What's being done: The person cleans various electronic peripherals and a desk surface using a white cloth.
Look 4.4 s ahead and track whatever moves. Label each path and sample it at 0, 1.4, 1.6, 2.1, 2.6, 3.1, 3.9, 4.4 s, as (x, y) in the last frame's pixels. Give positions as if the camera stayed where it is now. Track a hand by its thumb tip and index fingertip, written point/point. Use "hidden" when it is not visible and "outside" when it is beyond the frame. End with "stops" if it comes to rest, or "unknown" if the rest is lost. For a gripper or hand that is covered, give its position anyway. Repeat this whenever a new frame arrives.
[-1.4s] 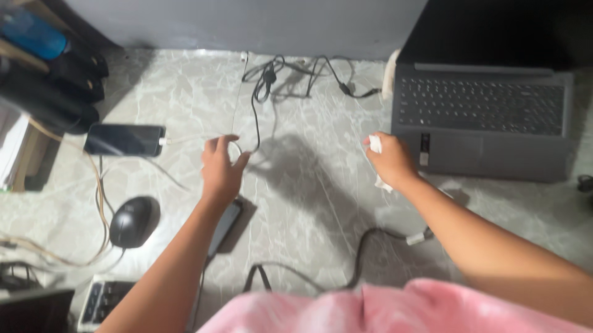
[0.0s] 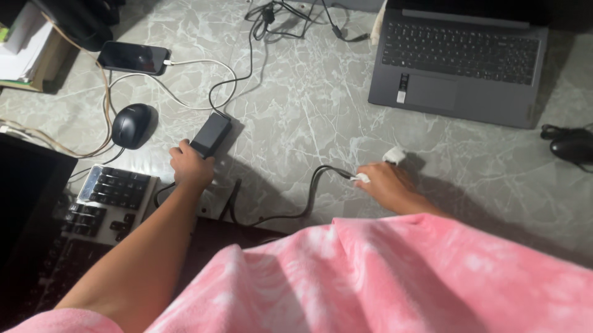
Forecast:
white cloth: (361, 179) (265, 69) (264, 68) (268, 78) (248, 71) (162, 79) (150, 96) (172, 101)
black laptop charger with cords: (210, 135) outside outside outside outside outside (165, 8) (178, 7)
left hand: (212, 161)/(186, 142) (190, 17)/outside (199, 17)/outside (202, 14)/outside (147, 3)/(142, 2) (115, 73)/(125, 77) (36, 80)/(46, 79) (37, 98)/(35, 93)
right hand: (356, 184)/(359, 174) (244, 39)/(241, 51) (245, 39)/(240, 54) (249, 53)/(245, 66) (230, 45)/(228, 55) (142, 48)/(139, 56) (118, 75)/(117, 76) (150, 83)/(147, 84)

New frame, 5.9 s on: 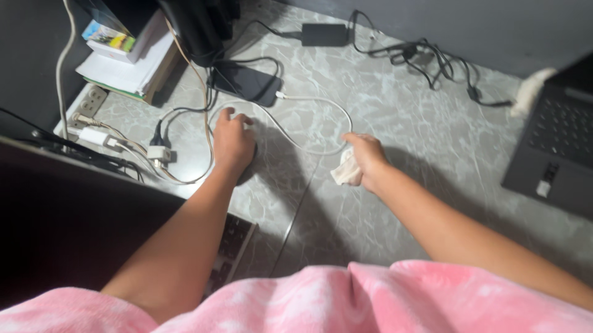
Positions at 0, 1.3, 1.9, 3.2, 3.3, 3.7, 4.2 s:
white cloth: (347, 168) (479, 274) (443, 268) (376, 119) (385, 110) (320, 138) (374, 114)
white phone charging cable: (335, 150) (335, 150) (335, 150) (345, 135) (334, 126) (323, 116) (325, 125)
left hand: (244, 132)/(249, 124) (296, 250)/(302, 217) (303, 237)/(303, 208) (343, 142)/(341, 134) (339, 129)/(334, 122) (326, 117)/(319, 113) (327, 129)/(324, 124)
right hand: (343, 142)/(345, 143) (469, 293)/(469, 264) (445, 292)/(431, 266) (370, 140)/(358, 124) (385, 130)/(364, 117) (322, 156)/(311, 154) (375, 130)/(357, 113)

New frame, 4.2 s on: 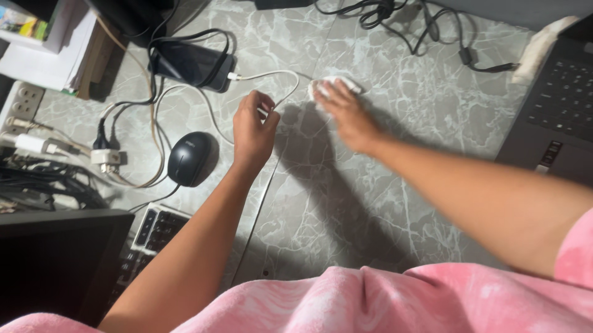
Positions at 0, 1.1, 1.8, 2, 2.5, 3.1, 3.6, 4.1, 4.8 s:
white cloth: (334, 88) (362, 273) (376, 301) outside (461, 295) (482, 251) (537, 215) (424, 289) (443, 186)
white phone charging cable: (269, 111) (276, 172) stops
left hand: (274, 115)/(269, 110) (307, 218)/(310, 178) (313, 269)/(310, 224) (323, 280)/(318, 233) (396, 313)/(394, 271) (394, 316)/(405, 275) (392, 300)/(400, 281) (347, 244)/(358, 227) (356, 197)/(368, 174)
right hand: (338, 109)/(311, 89) (387, 280)/(363, 266) outside/(359, 311) outside (456, 319)/(436, 303) (472, 284)/(464, 258) (532, 241)/(516, 214) (429, 317)/(405, 306) (425, 211)/(425, 182)

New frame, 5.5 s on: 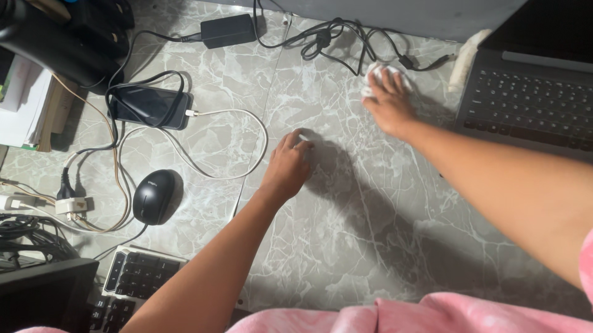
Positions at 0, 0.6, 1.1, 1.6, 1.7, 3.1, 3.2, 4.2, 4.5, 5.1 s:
white cloth: (383, 80) (375, 249) (411, 179) (421, 185) (421, 185) (421, 185) (421, 185) (421, 185) (395, 146) (404, 76)
left hand: (305, 164)/(312, 144) (324, 206)/(332, 182) (389, 125)/(394, 100) (413, 71)/(420, 38) (418, 62)/(423, 32) (444, 52)/(437, 45) (447, 53)/(439, 46) (381, 117)/(389, 90) (336, 139)/(344, 114) (328, 125)/(341, 102)
right hand: (364, 98)/(372, 71) (365, 287)/(365, 250) (398, 203)/(402, 170) outside outside outside outside (434, 183)/(438, 148) (381, 190)/(377, 160) (381, 100)/(388, 78)

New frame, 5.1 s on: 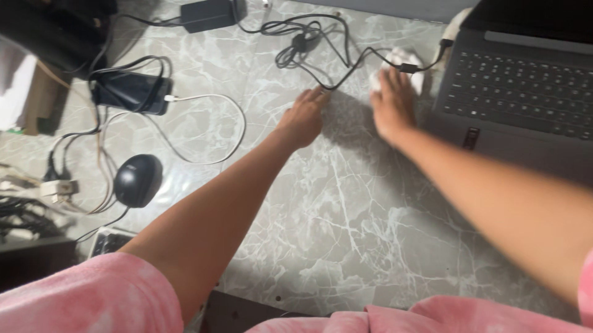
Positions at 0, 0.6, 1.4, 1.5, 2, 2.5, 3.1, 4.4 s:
white cloth: (398, 70) (396, 54) (403, 135) (436, 194) (556, 302) (473, 302) outside outside
black wired mouse with bundled cord: outside outside outside outside outside outside outside (589, 320)
left hand: (313, 117)/(329, 94) (320, 110)/(330, 87) (331, 141)/(337, 109) (337, 172)/(348, 137) (340, 210)/(353, 172) (369, 250)/(357, 207) (506, 326)/(512, 296) outside
right hand: (372, 95)/(381, 72) (366, 85)/(384, 51) (363, 171)/(386, 133) (390, 227)/(415, 191) (504, 283)/(544, 281) outside/(451, 304) outside outside

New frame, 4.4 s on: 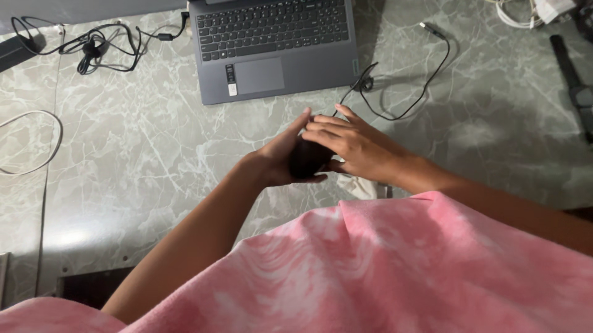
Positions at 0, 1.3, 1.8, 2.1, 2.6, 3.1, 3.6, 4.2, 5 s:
white cloth: (361, 188) (289, 145) (283, 154) (292, 138) (306, 121) (301, 125) (294, 130) (281, 124) (291, 110)
black wired mouse with bundled cord: (310, 155) (306, 165) (301, 155) (308, 161) (310, 149) (310, 151) (308, 150) (302, 136) (311, 135)
left hand: (307, 109)/(333, 143) (288, 130)/(317, 135) (289, 129)/(312, 132) (300, 137)/(324, 140) (281, 127)/(318, 134) (292, 131)/(315, 135) (290, 119)/(312, 123) (297, 114)/(318, 112) (295, 115)/(317, 124)
right hand: (327, 166)/(303, 135) (301, 152)/(296, 138) (299, 155)/(288, 144) (308, 137)/(298, 128) (319, 126)/(308, 121) (316, 132)/(303, 126) (314, 136)/(304, 124) (289, 131)/(289, 120) (297, 107)/(292, 107)

